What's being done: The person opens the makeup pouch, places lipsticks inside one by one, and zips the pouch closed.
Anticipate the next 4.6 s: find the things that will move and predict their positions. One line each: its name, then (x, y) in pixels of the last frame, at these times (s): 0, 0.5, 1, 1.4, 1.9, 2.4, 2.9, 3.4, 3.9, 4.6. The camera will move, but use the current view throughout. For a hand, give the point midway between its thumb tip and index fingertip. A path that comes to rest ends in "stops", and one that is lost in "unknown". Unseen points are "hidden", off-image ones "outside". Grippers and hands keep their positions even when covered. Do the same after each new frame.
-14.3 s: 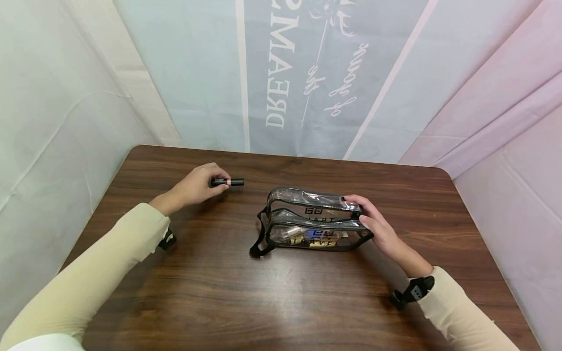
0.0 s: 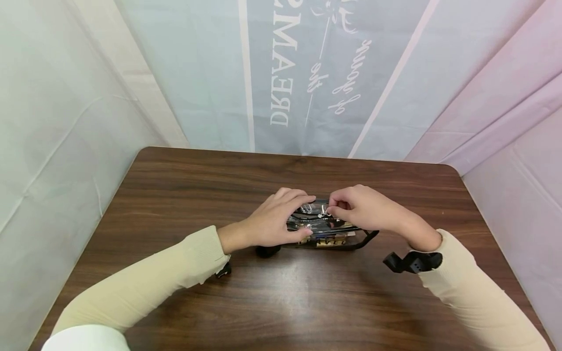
right hand: (337, 216) (339, 205) (347, 194) (352, 203) (351, 205) (355, 209) (352, 211) (351, 203) stops

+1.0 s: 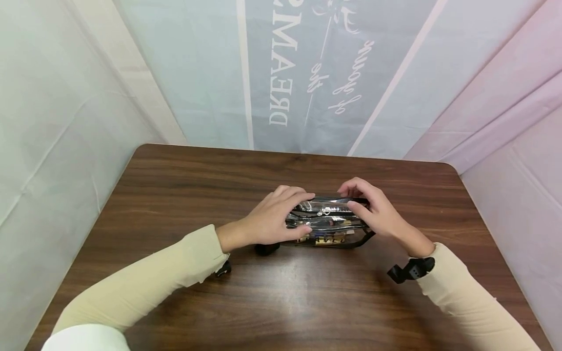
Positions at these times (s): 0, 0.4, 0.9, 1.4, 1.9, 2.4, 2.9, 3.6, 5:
right hand: (347, 198) (352, 207) (351, 208) (355, 212) (352, 214) (351, 207) stops

